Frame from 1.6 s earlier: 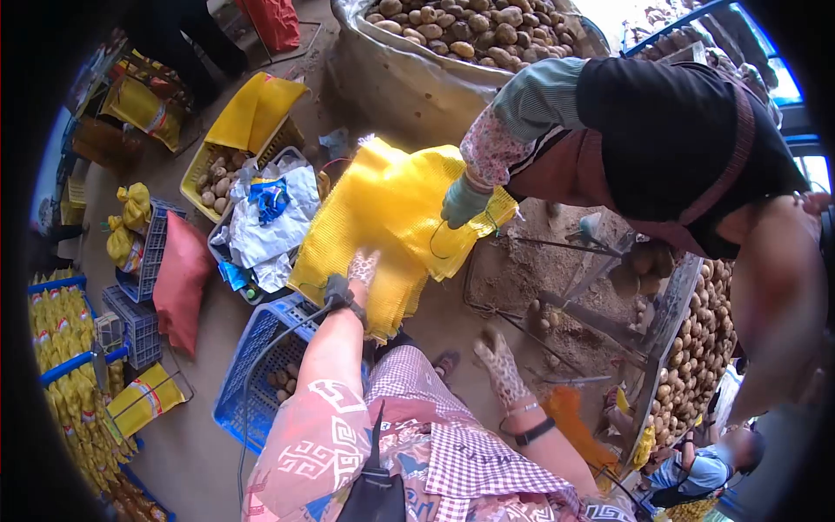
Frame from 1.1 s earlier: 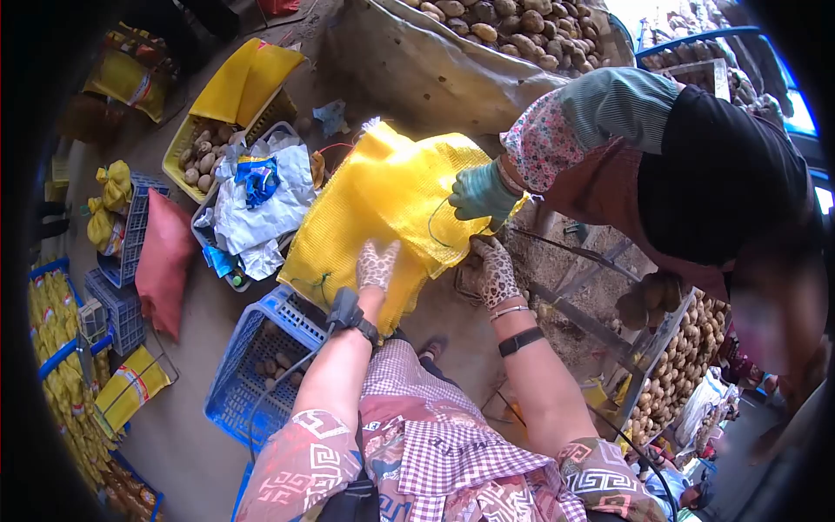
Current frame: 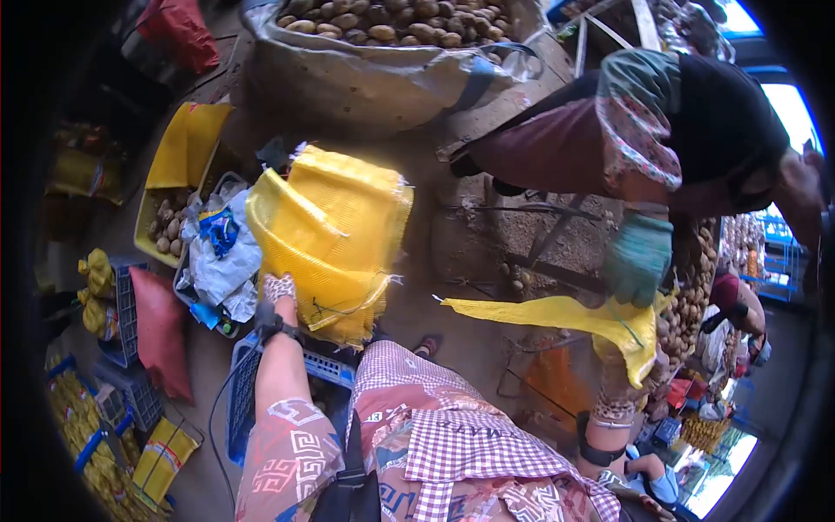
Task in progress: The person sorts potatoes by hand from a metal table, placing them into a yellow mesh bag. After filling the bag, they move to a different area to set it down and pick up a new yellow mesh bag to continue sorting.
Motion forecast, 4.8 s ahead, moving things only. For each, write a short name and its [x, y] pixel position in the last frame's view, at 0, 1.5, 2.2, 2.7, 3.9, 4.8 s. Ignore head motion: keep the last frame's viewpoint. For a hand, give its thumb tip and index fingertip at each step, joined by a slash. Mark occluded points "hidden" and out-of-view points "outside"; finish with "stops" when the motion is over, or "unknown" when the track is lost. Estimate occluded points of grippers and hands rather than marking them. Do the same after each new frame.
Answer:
yellow mesh bag: [594, 322] [536, 291] [545, 255] [549, 269] [562, 244] [559, 236]
left hand: [289, 272]/[276, 275] [560, 257]/[559, 253] [588, 263]/[583, 255] [583, 278]/[572, 263] [560, 239]/[558, 226] [542, 217]/[537, 213]
right hand: [641, 335]/[637, 291] [608, 312]/[603, 303] [619, 275]/[611, 265] [605, 268]/[607, 254] [603, 237]/[600, 233] [592, 230]/[589, 219]

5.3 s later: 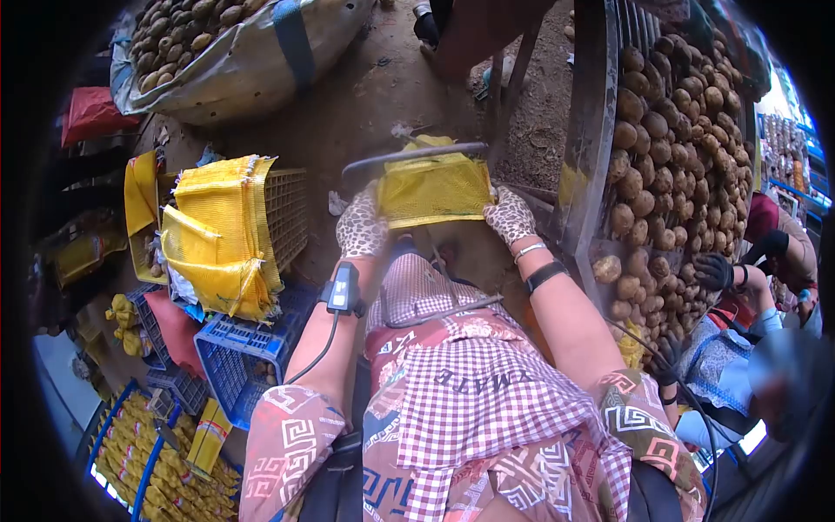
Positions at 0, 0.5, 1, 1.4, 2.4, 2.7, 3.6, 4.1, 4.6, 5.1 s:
yellow mesh bag: [433, 187] [447, 235] [451, 229] [451, 215] [460, 210] stops
smooth oval potato: hidden hidden hidden hidden hidden hidden hidden [657, 256] [657, 263] [674, 255]
round brown potato: hidden hidden hidden hidden hidden hidden hidden [693, 227] [673, 251] [687, 233]
left hand: [382, 213]/[372, 181] [396, 266]/[385, 258] [411, 266]/[395, 262] [409, 242]/[403, 244] [610, 289]/[624, 248] [629, 301]/[635, 262] [630, 263]/[644, 240] [669, 231]/[668, 244] [674, 236]/[675, 247] [686, 218]/[694, 234]
right hand: [486, 203]/[497, 186] [505, 247]/[512, 238] [494, 238]/[498, 235] [492, 213]/[491, 214] [621, 340]/[618, 330] [632, 342]/[630, 334] [684, 252]/[689, 245] [690, 230]/[701, 221] [712, 225]/[715, 221] [719, 238]/[711, 223]

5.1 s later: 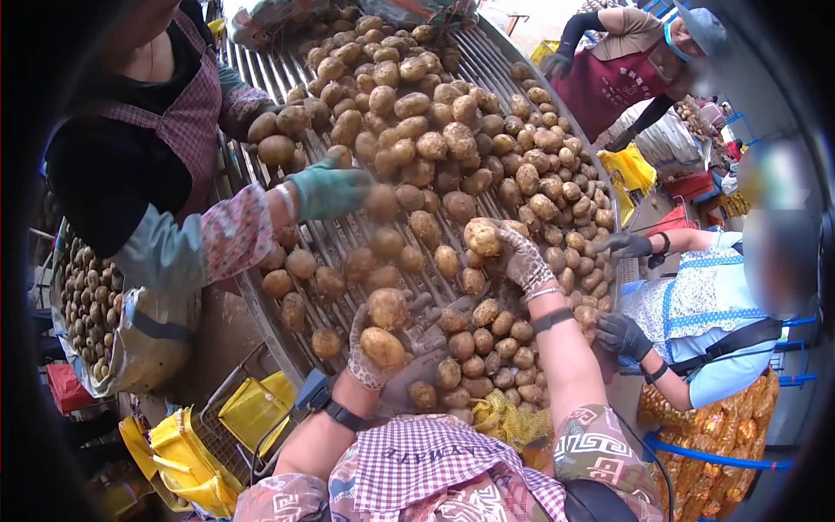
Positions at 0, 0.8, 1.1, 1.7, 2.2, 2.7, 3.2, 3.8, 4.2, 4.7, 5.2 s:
smooth oval potato: [382, 347] [253, 440] hidden hidden hidden hidden hidden hidden hidden hidden hidden
round brown potato: [388, 308] [234, 424] hidden hidden hidden hidden hidden hidden hidden hidden hidden
pale patchy potato: [483, 236] [258, 415] hidden hidden hidden hidden hidden hidden hidden hidden hidden
round scuffed potato: hidden hidden hidden [460, 272] [460, 272] [495, 320] [451, 361] hidden hidden hidden hidden
oblong brown potato: hidden hidden hidden hidden hidden [426, 301] [360, 360] [259, 411] hidden hidden hidden
large round potato: hidden hidden hidden hidden hidden hidden hidden hidden hidden [454, 283] [462, 321]
left hand: [363, 301]/[411, 290] [221, 429]/[233, 410] [261, 413]/[259, 406] [351, 294]/[360, 261] [377, 329]/[389, 293] [426, 334]/[432, 284] [333, 347]/[364, 324] [240, 425]/[249, 419] [281, 412]/[291, 401] [432, 318]/[441, 272] [468, 346]/[462, 299]
right hand: [497, 229]/[482, 220] [394, 373]/[385, 357] [401, 297]/[397, 279] [395, 309]/[398, 293] [510, 334]/[517, 320] [483, 334]/[500, 305] [473, 385]/[429, 339] [258, 431]/[260, 418] [390, 353]/[383, 325] [482, 342]/[467, 343] [475, 337]/[474, 314]

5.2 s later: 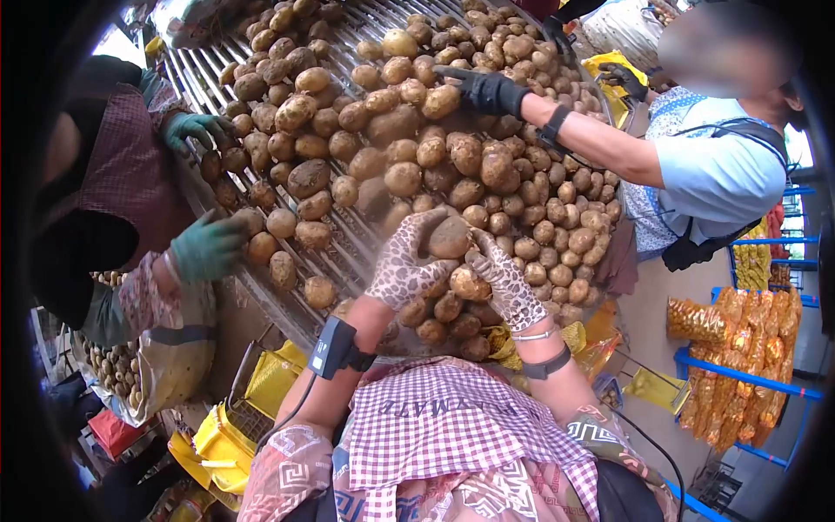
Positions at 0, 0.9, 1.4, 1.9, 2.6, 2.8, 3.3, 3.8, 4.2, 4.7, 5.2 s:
small scuffed potato: [470, 282] [535, 334] [558, 350] [561, 415] [278, 394] hidden hidden hidden hidden hidden hidden
large round potato: [447, 238] [523, 341] [549, 379] [539, 396] [270, 391] hidden hidden hidden hidden hidden hidden
large rough reddish potato: hidden hidden hidden hidden hidden hidden [496, 163] [560, 235] [573, 291] [459, 356] [554, 406]
brown oval potato: hidden hidden hidden hidden hidden hidden hidden [470, 164] [490, 225] [339, 349] [366, 362]
left hand: [459, 265]/[444, 214] [511, 337]/[513, 316] [513, 311]/[503, 295] [492, 368]/[484, 324] [263, 397]/[267, 389] [263, 397]/[270, 388] [387, 320]/[404, 300] [473, 176]/[481, 162] [472, 211]/[497, 210] [309, 354]/[340, 326] [352, 331]/[374, 342]
right hand: [466, 254]/[464, 230] [535, 352]/[537, 318] [562, 398]/[544, 366] [570, 415]/[528, 354] [274, 402]/[272, 386] [302, 364]/[299, 342] [484, 181]/[500, 137] [541, 262]/[581, 197] [587, 331]/[574, 253] [491, 384]/[453, 301] [584, 414]/[567, 373]

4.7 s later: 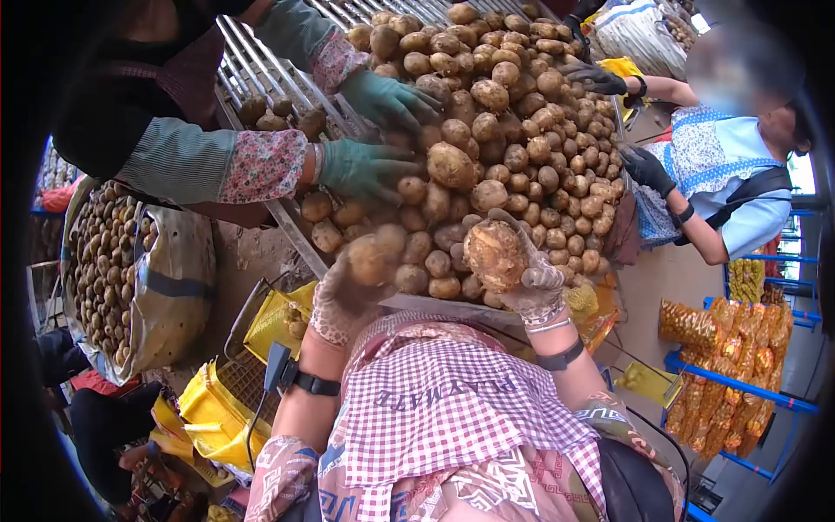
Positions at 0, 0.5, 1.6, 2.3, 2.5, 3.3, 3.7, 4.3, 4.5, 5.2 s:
large rough reddish potato: [496, 254] [572, 340] hidden hidden hidden hidden hidden hidden hidden hidden
brown oval potato: [369, 258] [388, 286] [292, 339] hidden hidden hidden hidden hidden hidden hidden
pale round potato: hidden hidden hidden hidden [482, 196] [507, 215] [459, 215] [311, 350] [291, 335] hidden
large tan potato: hidden hidden hidden [443, 171] [443, 171] [439, 172] [389, 201] [287, 359] [280, 343] hidden
left hand: [339, 258]/[372, 239] [379, 252]/[399, 266] [281, 329]/[295, 323] [292, 323]/[294, 322] [288, 329]/[294, 326] [448, 193]/[455, 152] [352, 174]/[403, 172] [272, 358]/[275, 343] [275, 348]/[266, 335] [321, 290]/[318, 270]
right hand: [529, 276]/[490, 209] [601, 349]/[582, 309] [610, 305]/[597, 287] [508, 228]/[523, 197] [474, 207]/[484, 177] [533, 188]/[500, 182] [487, 194]/[453, 185] [300, 344]/[299, 335] [296, 348]/[293, 323] [438, 120]/[447, 103]

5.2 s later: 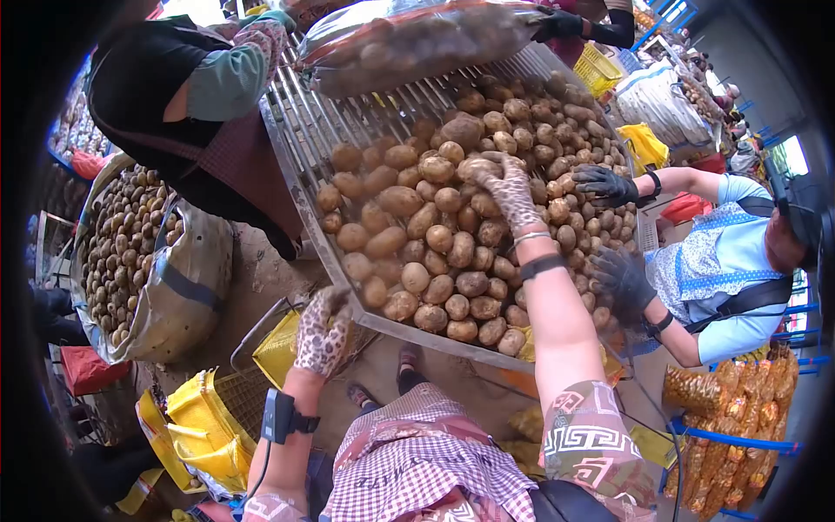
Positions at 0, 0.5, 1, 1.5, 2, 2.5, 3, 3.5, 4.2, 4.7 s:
yellow mesh bag: [280, 347] [280, 347] [280, 347] [280, 347] [280, 347] [303, 354] [280, 343] [283, 336] [255, 339] [245, 338]
metal bag stand: [267, 345] [267, 345] [267, 345] [267, 345] [267, 345] [294, 360] [297, 378] [287, 368] [276, 368] [271, 373]
large muddy potato: hidden [384, 185] [334, 274] [235, 371] hidden hidden hidden hidden hidden hidden
pair of brown potatoes: [479, 171] [492, 207] [464, 282] [323, 358] [318, 343] [318, 343] hidden hidden hidden hidden
left hand: [349, 310]/[348, 291] [391, 214]/[399, 182] [302, 262]/[340, 253] [227, 373]/[236, 349] [253, 379]/[257, 377] [287, 367]/[291, 365] [273, 364]/[280, 367] [261, 361]/[270, 362] [220, 340]/[234, 353] [222, 363]/[224, 357]
right hand: [475, 170]/[484, 156] [488, 225]/[493, 191] [480, 265]/[438, 250] [291, 353]/[300, 335] [299, 431]/[304, 417] [279, 417]/[279, 413] [303, 454]/[326, 448] [294, 337]/[312, 341] [270, 354]/[271, 361] [260, 350]/[260, 358]

